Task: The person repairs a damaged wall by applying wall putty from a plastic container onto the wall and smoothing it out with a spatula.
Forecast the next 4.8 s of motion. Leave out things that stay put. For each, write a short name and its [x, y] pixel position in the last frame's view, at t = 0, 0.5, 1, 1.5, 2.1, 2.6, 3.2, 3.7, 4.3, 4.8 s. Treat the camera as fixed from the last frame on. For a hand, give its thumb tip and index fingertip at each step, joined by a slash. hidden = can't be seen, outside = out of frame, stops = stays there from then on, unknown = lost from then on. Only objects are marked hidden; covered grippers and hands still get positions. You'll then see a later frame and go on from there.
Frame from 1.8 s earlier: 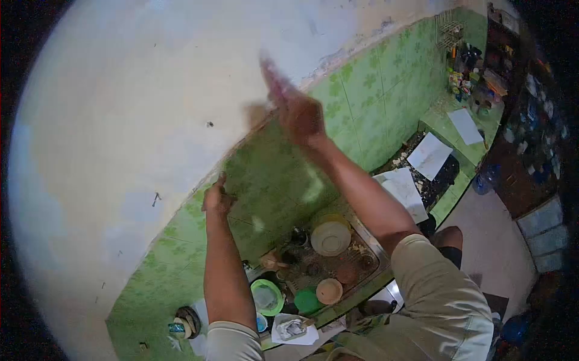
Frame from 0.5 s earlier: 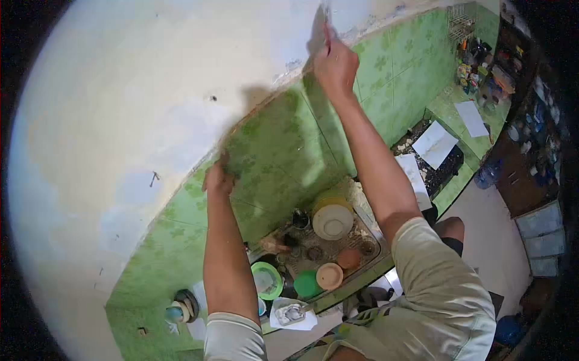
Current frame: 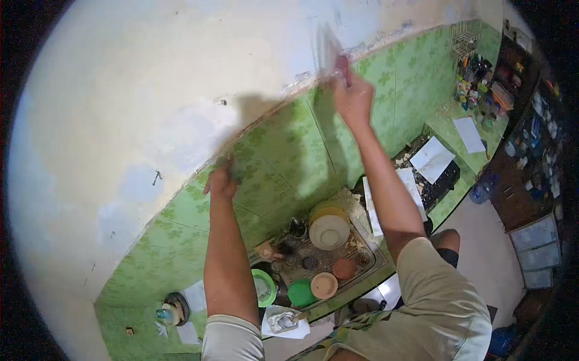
red plastic putty spatula: [337, 58] [283, 102] [327, 48] [324, 41] [311, 56] [318, 55] [326, 84] [335, 74] [328, 83] [321, 92]
right hand: [337, 74]/[337, 69] [298, 122]/[288, 108] [338, 47]/[339, 43] [323, 57]/[326, 51] [326, 58]/[328, 52] [322, 76]/[319, 56] [344, 101]/[323, 90] [347, 71]/[330, 68] [346, 24]/[333, 17] [347, 107]/[330, 92]

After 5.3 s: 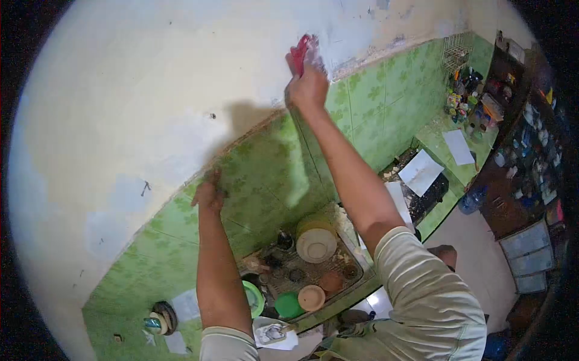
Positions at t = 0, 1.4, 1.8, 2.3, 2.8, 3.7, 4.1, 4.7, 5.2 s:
red plastic putty spatula: [306, 54] [233, 119] [305, 62] [301, 60] [317, 58] [260, 104] [338, 57] [291, 76] [304, 65]
left hand: [224, 179]/[214, 173] [217, 168]/[217, 176] [215, 170]/[219, 170] [214, 173]/[216, 167] [213, 170]/[217, 167] stops
right hand: [299, 73]/[302, 57] [247, 132]/[245, 112] [299, 83]/[300, 80] [290, 87]/[290, 86] [307, 83]/[308, 72] [264, 128]/[262, 111] [350, 60]/[354, 53] [291, 99]/[292, 95] [297, 88]/[299, 82]

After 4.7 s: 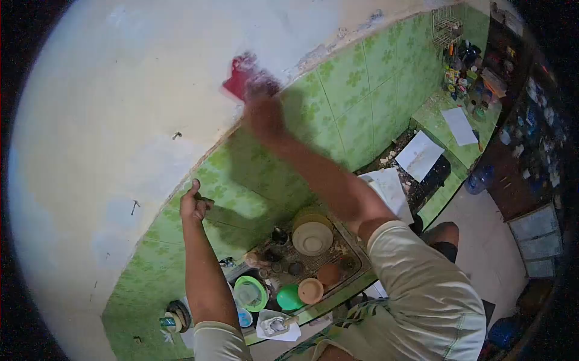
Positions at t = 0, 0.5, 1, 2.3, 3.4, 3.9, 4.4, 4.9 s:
red plastic putty spatula: [248, 79] [258, 66] [246, 77] [219, 75] outside [234, 56] [212, 85] [293, 18]
left hand: [194, 178]/[201, 185] [193, 179]/[197, 185] [197, 182]/[200, 178] [205, 185]/[199, 176] [204, 184]/[203, 182] [194, 181]/[201, 178] [198, 183]/[201, 177] [194, 180]/[198, 187]
right hand: [251, 103]/[252, 99] [254, 92]/[257, 85] [244, 103]/[246, 98] [236, 104]/[234, 96] [312, 15]/[313, 9] [246, 85]/[246, 77] [231, 102]/[224, 96] [312, 18]/[313, 15]

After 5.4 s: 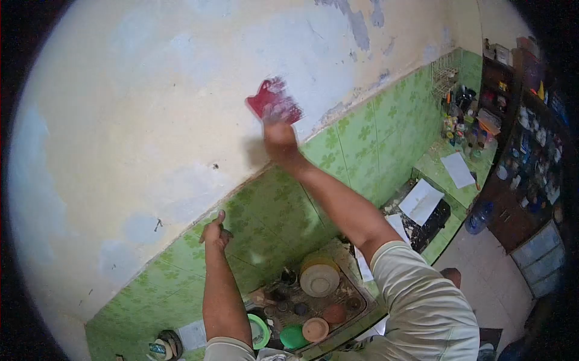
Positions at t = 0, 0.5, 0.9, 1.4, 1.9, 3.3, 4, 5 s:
red plastic putty spatula: [274, 102] [293, 87] [241, 142] [342, 73] [254, 125] [244, 158] [271, 137] [394, 263]
left hand: [220, 210]/[220, 219] [228, 214]/[225, 213] [220, 212]/[224, 212] [220, 210]/[223, 216] [221, 211]/[222, 218] [219, 211]/[225, 213] [222, 210]/[221, 217] [305, 299]/[303, 294]
right hand: [273, 125]/[275, 105] [287, 108]/[287, 104] [264, 150]/[264, 144] [359, 76]/[359, 72] [263, 150]/[265, 146] [251, 175]/[250, 168] [271, 166]/[272, 151] [405, 266]/[397, 261]

